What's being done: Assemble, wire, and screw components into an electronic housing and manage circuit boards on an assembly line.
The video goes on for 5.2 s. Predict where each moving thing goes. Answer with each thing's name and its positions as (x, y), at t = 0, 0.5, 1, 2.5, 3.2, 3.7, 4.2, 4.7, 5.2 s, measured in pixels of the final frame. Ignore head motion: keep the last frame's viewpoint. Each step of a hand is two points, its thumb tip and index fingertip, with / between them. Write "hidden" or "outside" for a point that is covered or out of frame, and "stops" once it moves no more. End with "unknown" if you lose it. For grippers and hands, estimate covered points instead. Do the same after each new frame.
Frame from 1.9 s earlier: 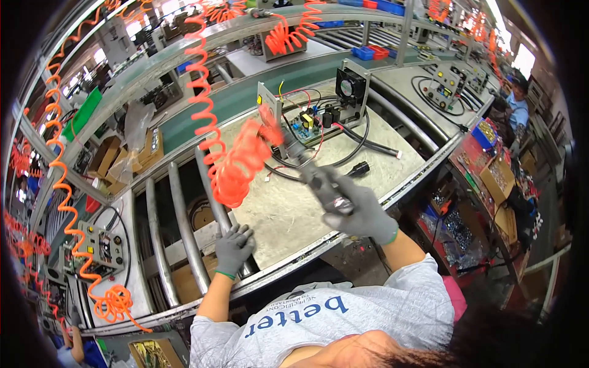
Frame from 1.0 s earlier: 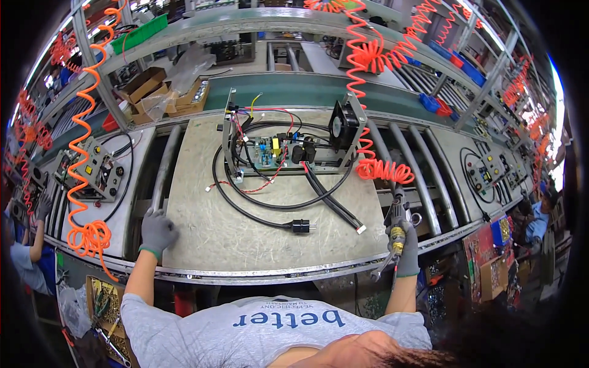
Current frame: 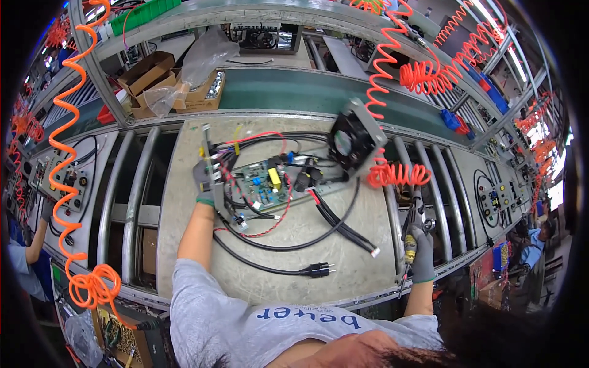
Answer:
pneumatic screwdriver: (412, 235) (372, 171) (319, 136) (337, 158) stops
open metal electronics housing with fan and power cord: (285, 177) (235, 224) (272, 188) (270, 223) (264, 217) stops
silver combination wrench: (411, 262) hidden hidden (372, 277) (371, 275) (371, 277) (371, 277) (367, 275) (358, 267)
left hand: (207, 159)/(216, 162) (248, 293)/(241, 284) (339, 235)/(334, 226) (258, 259)/(247, 249) (327, 238)/(324, 220) (328, 235)/(328, 216) (331, 248)/(330, 227) (329, 243)/(325, 222) (326, 238)/(330, 225)
right hand: (416, 229)/(411, 228) (369, 188)/(373, 171) (333, 147)/(338, 134) (355, 252)/(348, 241) (383, 236)/(369, 234) (383, 235)/(370, 234) (382, 236)/(368, 235) (378, 233)/(364, 232) (364, 237)/(359, 233)

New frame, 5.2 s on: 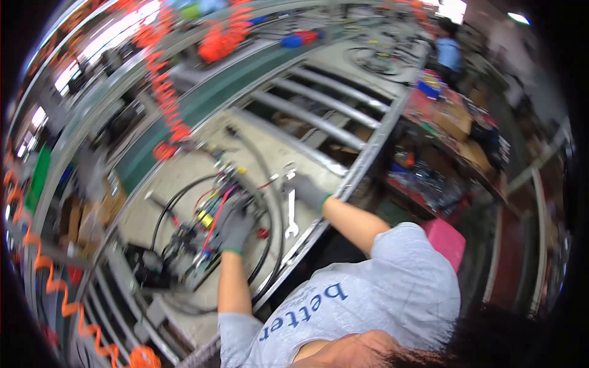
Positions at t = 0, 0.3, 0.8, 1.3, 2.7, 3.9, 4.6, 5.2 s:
left hand: (251, 207)/(246, 197) (242, 210)/(238, 201) (346, 189)/(341, 181) (435, 185)/(433, 179) (545, 239)/(544, 236) (546, 244)/(546, 247) (553, 227)/(554, 228) (554, 219)/(552, 224)
right hand: (283, 180)/(280, 181) (278, 190)/(282, 173) (392, 236)/(391, 231) (436, 256)/(434, 254) (546, 287)/(547, 288) unknown

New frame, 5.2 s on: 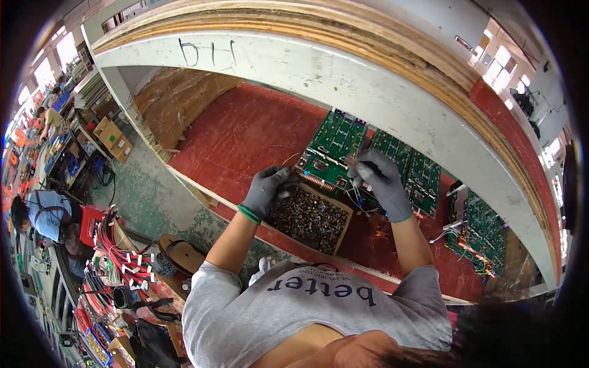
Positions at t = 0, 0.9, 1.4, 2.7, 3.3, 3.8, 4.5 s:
flat copper strip: (361, 157) (340, 181) (328, 167) (301, 167) stops
left hand: (287, 169)/(293, 170) (286, 166)/(293, 167) (292, 160)/(296, 157) (292, 162)/(302, 161) (296, 160)/(301, 161) (297, 159)/(299, 162) (298, 159)/(307, 160)
right hand: (361, 166)/(354, 164) (345, 170)/(340, 162) (334, 161)/(328, 154) (308, 163)/(305, 158) (312, 168)/(312, 166) (308, 229)/(305, 219) (288, 223)/(287, 216)

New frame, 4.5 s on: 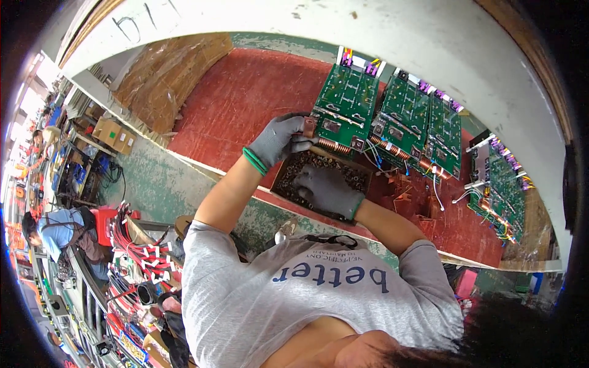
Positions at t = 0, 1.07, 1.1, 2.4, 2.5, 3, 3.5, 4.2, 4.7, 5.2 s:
flat copper strip: (309, 127) (295, 124) (295, 124) (296, 126) (301, 124) stops
left hand: (305, 122)/(314, 121) (296, 120)/(305, 120) (296, 120)/(305, 121) (293, 119)/(300, 120) (299, 118)/(303, 121) (299, 120)/(300, 124) (299, 119)/(300, 122) (300, 121)/(300, 124) (300, 120)/(303, 123) (299, 120)/(306, 122)
right hand: (301, 192)/(300, 185) (315, 127)/(311, 119) (315, 128)/(310, 119) (356, 169)/(357, 165) (375, 197)/(376, 192) (342, 175)/(341, 163) (347, 199)/(345, 183) (345, 208)/(343, 199) (348, 198)/(350, 190) (312, 126)/(312, 117)

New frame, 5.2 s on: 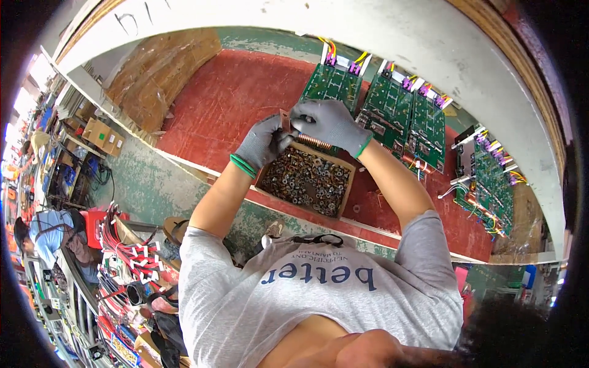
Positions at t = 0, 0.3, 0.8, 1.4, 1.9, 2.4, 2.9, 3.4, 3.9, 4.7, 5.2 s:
left hand: (283, 118)/(290, 121) (277, 119)/(288, 118) (278, 119)/(286, 120) (279, 117)/(289, 118) (278, 119)/(289, 118) (272, 123)/(282, 119) (274, 124)/(285, 116) (278, 121)/(286, 117) (277, 121)/(287, 118) (275, 121)/(283, 119) (277, 142)/(282, 135)
right hand: (295, 123)/(295, 115) (297, 129)/(296, 121) (301, 140)/(304, 137) (326, 193)/(322, 191) (300, 117)/(295, 109) (293, 126)/(290, 121) (292, 125)/(295, 120) (291, 123)/(297, 115) (291, 121)/(298, 117) (308, 124)/(301, 120) (327, 150)/(316, 145)

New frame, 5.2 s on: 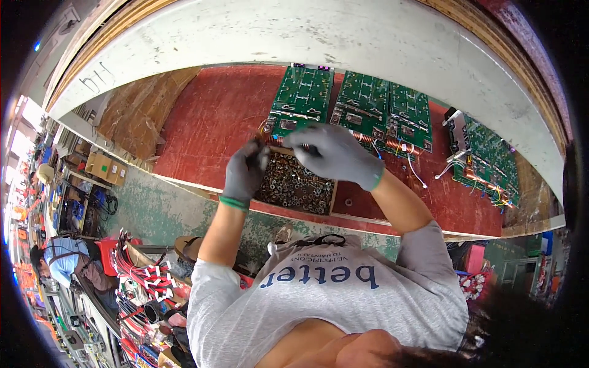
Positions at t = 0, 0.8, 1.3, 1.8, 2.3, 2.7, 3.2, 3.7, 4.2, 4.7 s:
flat copper strip: (260, 138) (270, 125) stops
flat copper strip: hidden hidden hidden hidden hidden (382, 170) (331, 140) (317, 137) stops
left hand: (260, 149)/(265, 142) (307, 183)/(304, 173) (317, 149)/(316, 149) (314, 145)/(311, 141) (304, 141)/(309, 136) (311, 149)/(315, 142) (299, 139)/(308, 136) (312, 137)/(315, 133) (311, 140)/(316, 137) (309, 144)/(313, 141)
right hand: (304, 149)/(294, 146) (330, 176)/(329, 173) (324, 183)/(326, 180) (415, 171)/(414, 165) (390, 185)/(390, 174) (385, 175)/(384, 166) (350, 155)/(344, 145) (318, 143)/(322, 139) (325, 180)/(329, 172) (329, 147)/(330, 139)

